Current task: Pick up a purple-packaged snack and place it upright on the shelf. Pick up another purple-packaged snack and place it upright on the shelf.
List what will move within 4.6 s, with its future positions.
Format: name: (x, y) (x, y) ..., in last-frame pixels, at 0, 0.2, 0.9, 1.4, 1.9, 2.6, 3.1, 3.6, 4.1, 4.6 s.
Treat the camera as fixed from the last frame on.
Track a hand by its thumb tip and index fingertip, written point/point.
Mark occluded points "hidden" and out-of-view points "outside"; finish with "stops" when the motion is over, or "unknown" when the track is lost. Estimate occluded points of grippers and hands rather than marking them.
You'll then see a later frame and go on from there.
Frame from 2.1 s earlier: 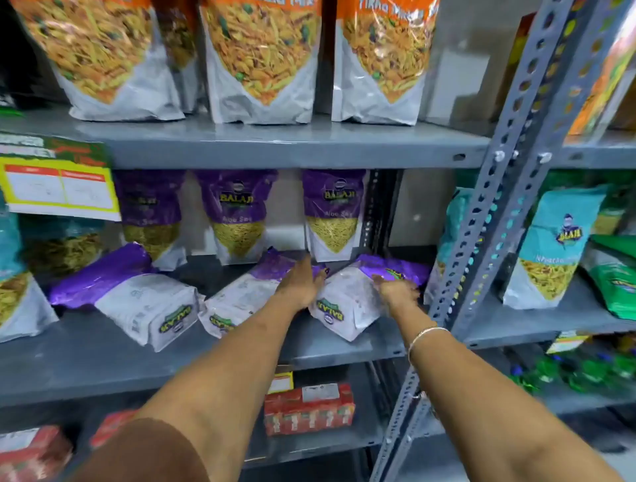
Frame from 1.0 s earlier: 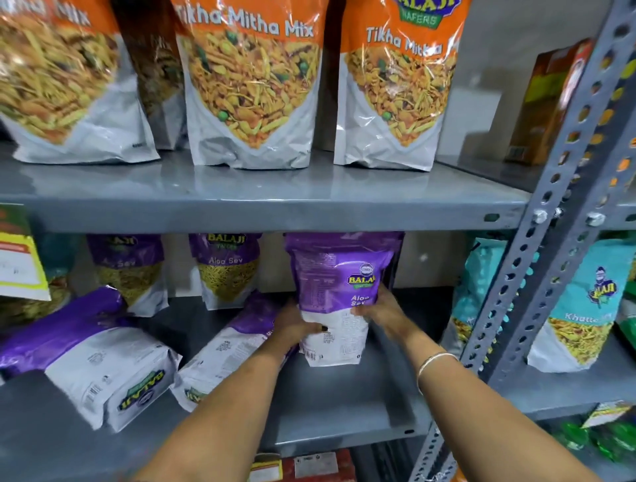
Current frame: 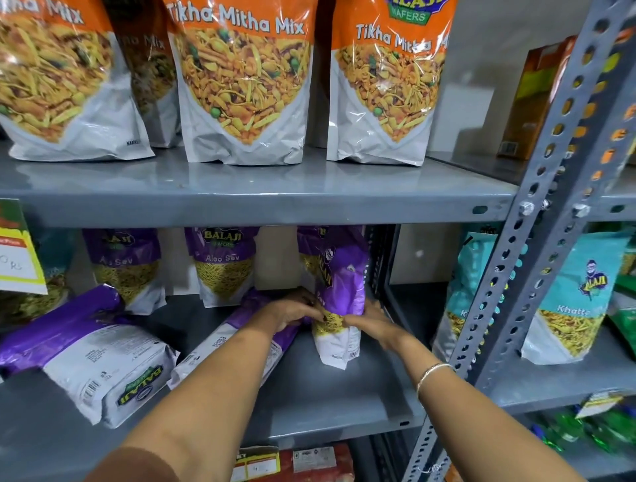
purple Balaji Aloo Sev packet: (339, 305) (344, 302) (345, 294) (347, 297) (364, 313) (384, 313) stops
purple Balaji Aloo Sev packet: (225, 338) (225, 338) (225, 338) (225, 338) (225, 338) (255, 351) (252, 354) (245, 297) (238, 304) (236, 316)
left hand: (325, 322)/(325, 309) (331, 316)/(328, 305) (342, 319)/(326, 297) (332, 321)/(323, 306) (358, 367)/(340, 339) (243, 352)/(219, 356) (226, 353)/(227, 358) (220, 330)/(213, 306) (193, 346)/(213, 321) (213, 339)/(220, 317)
right hand: (340, 325)/(339, 303) (360, 319)/(358, 293) (351, 322)/(353, 295) (340, 312)/(354, 287) (372, 348)/(375, 323) (279, 362)/(300, 369) (247, 345)/(254, 357) (241, 329)/(256, 300) (252, 336)/(259, 313) (234, 351)/(246, 312)

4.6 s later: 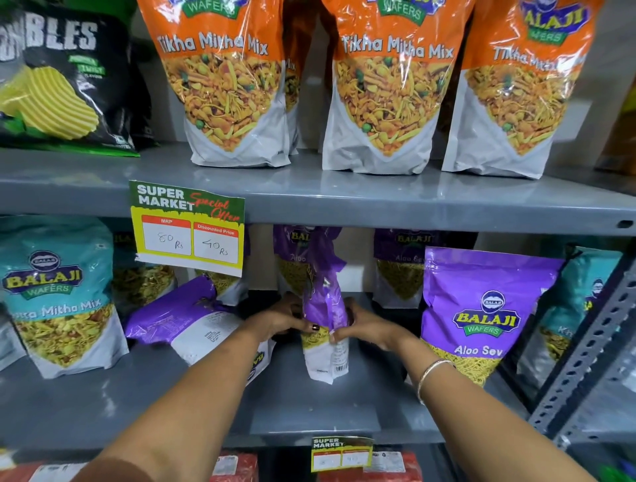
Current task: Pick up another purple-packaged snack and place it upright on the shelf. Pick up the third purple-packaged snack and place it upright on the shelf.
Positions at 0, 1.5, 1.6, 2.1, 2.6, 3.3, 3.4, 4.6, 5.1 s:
purple Balaji Aloo Sev packet: (324, 313) (341, 308) (344, 313) (358, 327) (365, 323) stops
purple Balaji Aloo Sev packet: (197, 328) (197, 328) (197, 328) (197, 328) (216, 335) (209, 343) (201, 337) (223, 306) (232, 297)
left hand: (310, 333)/(313, 313) (328, 345)/(313, 311) (334, 353)/(314, 318) (333, 370)/(300, 338) (211, 341)/(182, 339) (190, 354)/(184, 369) (180, 355)/(178, 362) (193, 339)/(191, 318) (200, 335)/(194, 314)
right hand: (333, 345)/(336, 310) (338, 340)/(355, 308) (345, 349)/(361, 316) (362, 385)/(374, 378) (268, 342)/(285, 351) (210, 348)/(223, 357) (202, 347)/(219, 353) (203, 348)/(216, 329) (256, 329)/(252, 314)

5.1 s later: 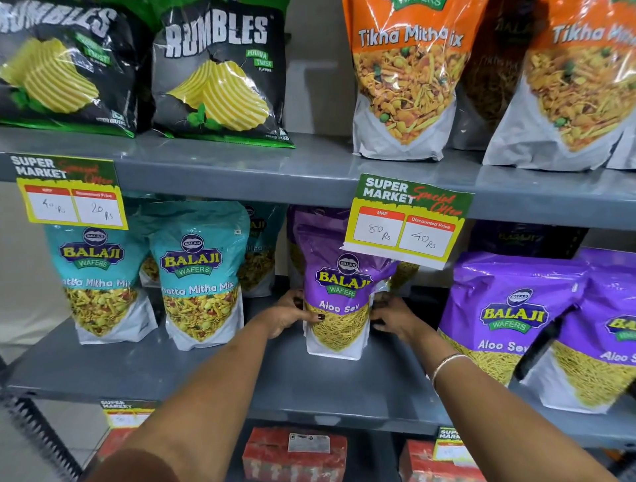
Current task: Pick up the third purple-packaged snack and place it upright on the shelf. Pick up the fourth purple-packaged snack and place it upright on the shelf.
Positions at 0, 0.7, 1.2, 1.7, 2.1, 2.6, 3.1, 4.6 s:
purple Balaji Aloo Sev packet: (596, 334) (596, 334) (596, 334) (596, 334) (596, 334) (596, 334) (596, 334) (581, 326)
purple Balaji Aloo Sev packet: (502, 318) (502, 318) (502, 318) (502, 318) (502, 318) (502, 318) (490, 322) (430, 315)
purple Balaji Aloo Sev packet: (341, 286) (342, 285) (358, 316) (348, 312) (311, 299) (307, 303) stops
left hand: (321, 321)/(310, 301) (326, 326)/(321, 299) (343, 364)/(329, 331) (331, 372)/(312, 343) (296, 354)/(277, 331) (345, 390)/(336, 406) (485, 382)/(437, 346) (588, 384)/(533, 353)
right hand: (369, 318)/(365, 303) (334, 325)/(338, 302) (350, 360)/(364, 330) (347, 375)/(363, 343) (310, 356)/(333, 327) (438, 412)/(453, 424) (485, 382)/(493, 343) (613, 399)/(617, 356)

